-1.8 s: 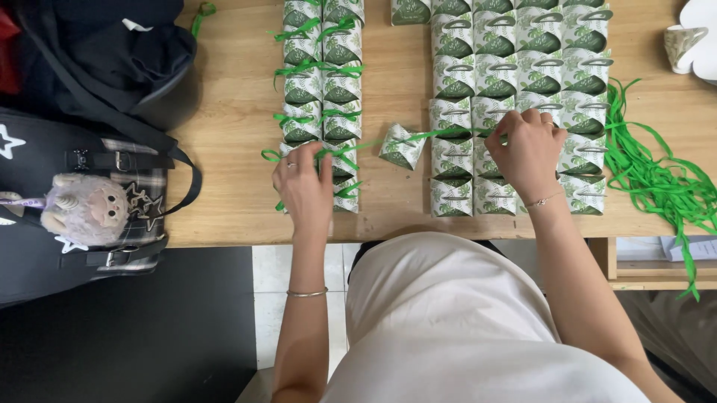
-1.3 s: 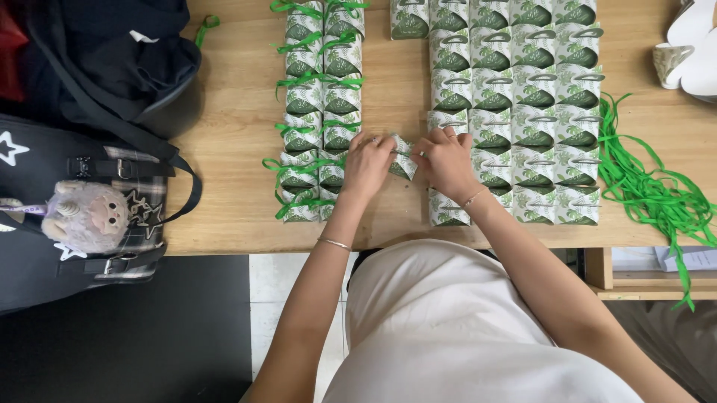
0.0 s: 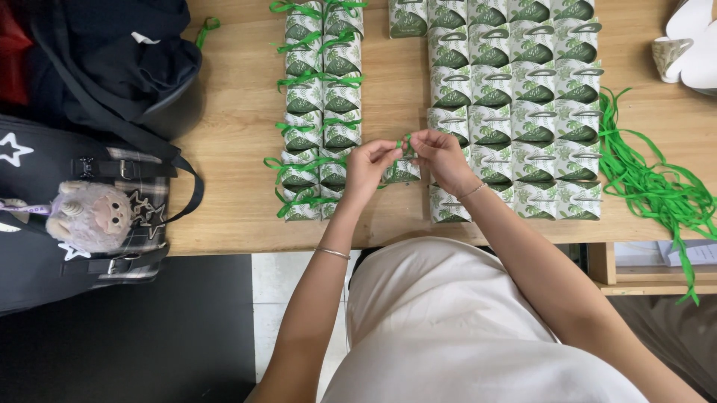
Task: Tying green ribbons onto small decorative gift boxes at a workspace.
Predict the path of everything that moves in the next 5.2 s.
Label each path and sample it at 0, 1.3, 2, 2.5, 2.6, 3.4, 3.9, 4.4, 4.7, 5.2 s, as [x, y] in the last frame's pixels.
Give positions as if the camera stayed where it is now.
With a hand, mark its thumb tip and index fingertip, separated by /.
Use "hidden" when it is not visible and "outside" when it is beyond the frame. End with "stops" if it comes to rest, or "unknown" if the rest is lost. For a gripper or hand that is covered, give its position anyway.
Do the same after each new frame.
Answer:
green and white leaf-patterned gift box: [401, 169] [399, 171] [401, 165] [402, 165] [402, 165] [419, 165] [460, 45] outside [383, 16] [383, 16]
green and white leaf-patterned gift box: [408, 18] [408, 18] [408, 18] [408, 18] [408, 18] [424, 6] [417, 94] [402, 183] [406, 176] [408, 159]
green ribbon: [403, 146] [402, 157] [405, 155] [402, 163] [403, 162] [420, 164] [475, 32] outside [386, 0] [386, 0]
left hand: [399, 151]/[400, 142] [399, 160]/[395, 156] [399, 158]/[401, 159] [387, 163]/[380, 161] [386, 163]/[379, 164] [430, 10]/outside [411, 81]/[406, 80] [407, 187]/[396, 189] [416, 177]/[405, 177] [428, 167]/[411, 146]
right hand: [415, 138]/[409, 139] [408, 160]/[412, 150] [411, 161]/[409, 162] [424, 159]/[432, 160] [424, 161]/[432, 160] [435, 163]/[435, 154] [485, 41]/[489, 34] outside [450, 8]/outside [687, 174]/[693, 169]

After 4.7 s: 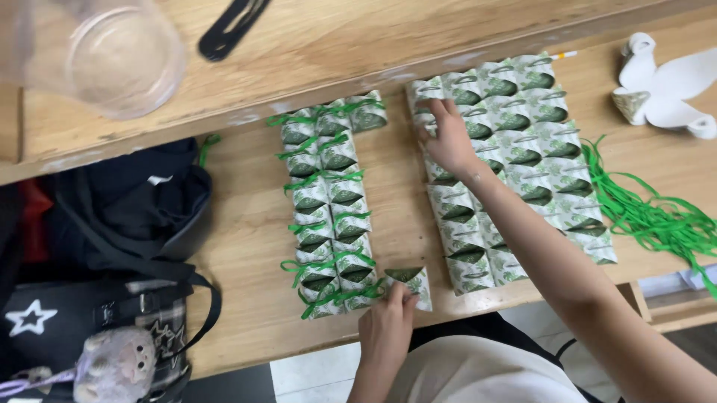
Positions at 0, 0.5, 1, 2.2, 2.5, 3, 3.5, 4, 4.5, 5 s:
green and white leaf-patterned gift box: [408, 289] [405, 263] [385, 271] [385, 271] [385, 271] [411, 282] [412, 285] [389, 316] [402, 310] [402, 310]
green ribbon: hidden hidden hidden [534, 328] [475, 311] [470, 303] [470, 298] [417, 323] [407, 320] [416, 285]
left hand: [419, 299]/[407, 300] [428, 281]/[406, 260] [522, 308]/[501, 296] [553, 351]/[545, 352] [446, 326]/[439, 319] [408, 301]/[408, 293] [404, 299]/[399, 299] [377, 300]/[381, 305] [416, 339]/[404, 297] [409, 299]/[403, 278]
right hand: [418, 129]/[422, 103] [687, 248]/[691, 242] [627, 201]/[637, 190] [542, 317]/[518, 302] [477, 299]/[465, 285] [418, 294]/[418, 297] [423, 298]/[417, 297] [454, 326]/[448, 320] [462, 312]/[446, 304] [445, 282]/[435, 278]

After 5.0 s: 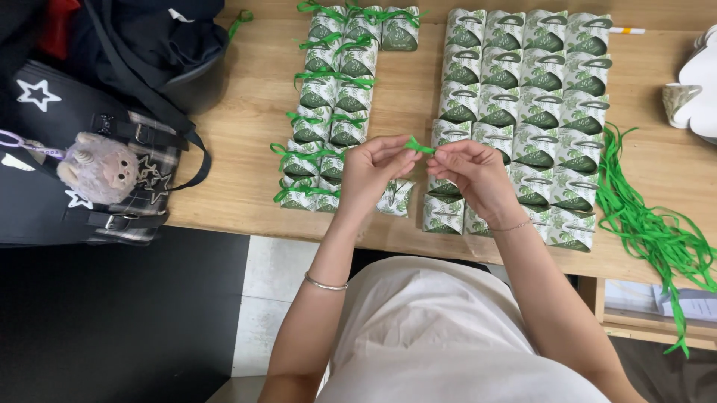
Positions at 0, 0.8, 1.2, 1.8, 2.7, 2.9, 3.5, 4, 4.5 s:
green and white leaf-patterned gift box: [394, 198] [394, 198] [394, 198] [394, 198] [394, 198] [394, 198] [399, 187] [402, 180] [392, 157]
green ribbon: [419, 148] [428, 160] [425, 171] [409, 155] [401, 155] [394, 152] [395, 183] [400, 169] [396, 150]
left hand: [409, 153]/[410, 139] [415, 152]/[412, 140] [423, 145]/[419, 138] [416, 161]/[413, 138] [388, 147]/[374, 135] [394, 153]/[383, 139] [345, 140]/[340, 130] [311, 128]/[305, 117] [362, 154]/[363, 130]
right hand: [446, 154]/[438, 149] [443, 151]/[437, 151] [436, 155]/[429, 153] [424, 169]/[416, 148] [429, 148]/[436, 148] [397, 162]/[404, 165] [478, 249]/[482, 255] [506, 211]/[510, 228] [464, 198]/[490, 182]

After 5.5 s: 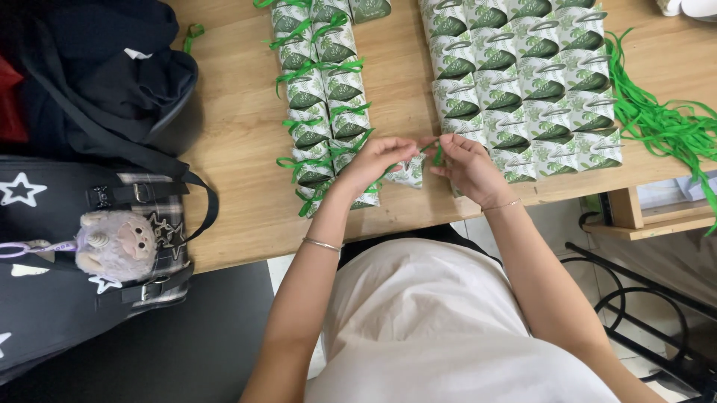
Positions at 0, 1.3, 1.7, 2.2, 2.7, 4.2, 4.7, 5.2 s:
green and white leaf-patterned gift box: [406, 170] [417, 150] [414, 152] [409, 149] [410, 149] [413, 156] [386, 68] [390, 51]
green ribbon: [417, 154] [417, 132] [411, 137] [413, 134] [413, 143] [411, 150] [379, 66] [391, 38]
left hand: [411, 148]/[418, 150] [416, 140]/[411, 135] [417, 140]/[411, 135] [413, 139]/[409, 136] [411, 145]/[406, 143] [398, 173]/[387, 157] [343, 229]/[341, 222] [389, 204]/[391, 196]
right hand: [445, 138]/[434, 141] [426, 134]/[429, 124] [420, 139]/[426, 128] [416, 142]/[424, 134] [420, 147]/[423, 136] [426, 158]/[426, 132] [396, 59]/[395, 52] [454, 75]/[463, 54]

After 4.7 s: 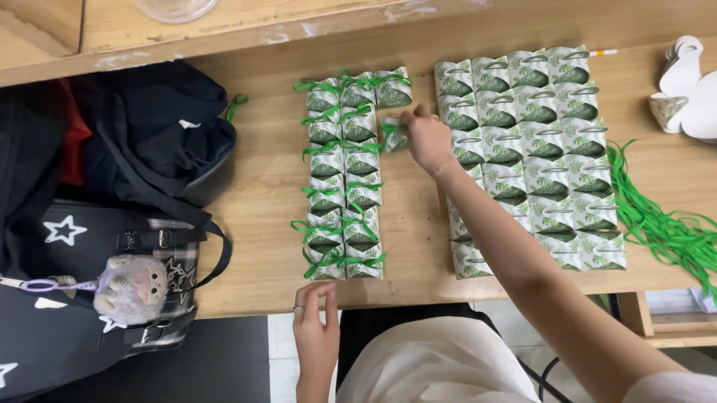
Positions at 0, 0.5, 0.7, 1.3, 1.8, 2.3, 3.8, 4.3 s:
green and white leaf-patterned gift box: [470, 260] [470, 260] [470, 260] [493, 253] [517, 260] [578, 273] [477, 279] [452, 270]
green ribbon: [389, 132] [398, 109] stops
green ribbon: hidden hidden hidden hidden hidden outside [487, 298] [466, 303]
left hand: [331, 293]/[330, 286] [381, 273]/[383, 265] [435, 258]/[436, 249] [518, 273]/[512, 258] [544, 280]/[530, 259] [671, 267]/[667, 270] [474, 286]/[469, 280] [453, 284]/[454, 271]
right hand: [404, 130]/[403, 124] [456, 153]/[467, 135] [592, 235]/[604, 227] [710, 251]/[715, 258] [680, 217]/[678, 224] outside [492, 283]/[491, 288] [466, 272]/[460, 271]

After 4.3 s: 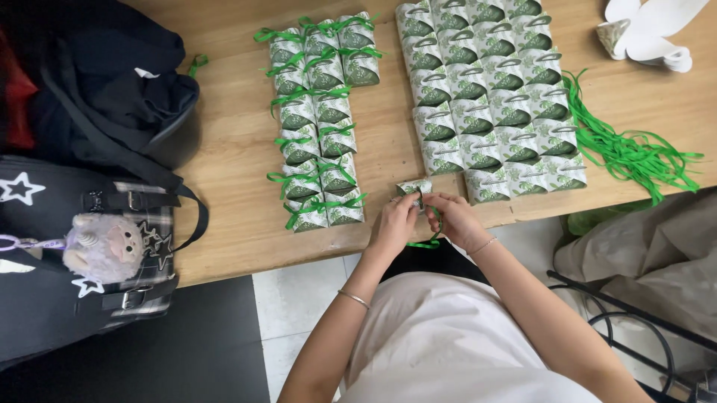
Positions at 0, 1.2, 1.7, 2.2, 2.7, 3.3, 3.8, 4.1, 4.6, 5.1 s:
green and white leaf-patterned gift box: [414, 194] [394, 187] [396, 186] [406, 188] [413, 184] [411, 180] [403, 179] [402, 176] [396, 175] [383, 172]
green ribbon: [431, 229] [402, 175] [408, 163] [416, 152] [419, 156] [416, 166] [403, 165] [402, 165] [396, 173] [388, 170]
left hand: [416, 208]/[417, 196] [367, 157]/[370, 157] [386, 163]/[388, 162] [417, 162]/[403, 141] [417, 159]/[416, 162] [408, 158]/[403, 155] [394, 163]/[399, 169] [388, 161]/[393, 166] [316, 183]/[310, 190] [310, 206]/[304, 213]
right hand: [429, 198]/[423, 199] [439, 163]/[423, 159] [427, 148]/[421, 150] [423, 163]/[419, 168] [429, 163]/[423, 144] [424, 161]/[417, 170] [414, 178]/[414, 173] [417, 163]/[417, 170] [469, 164]/[478, 163] [462, 135]/[471, 135]

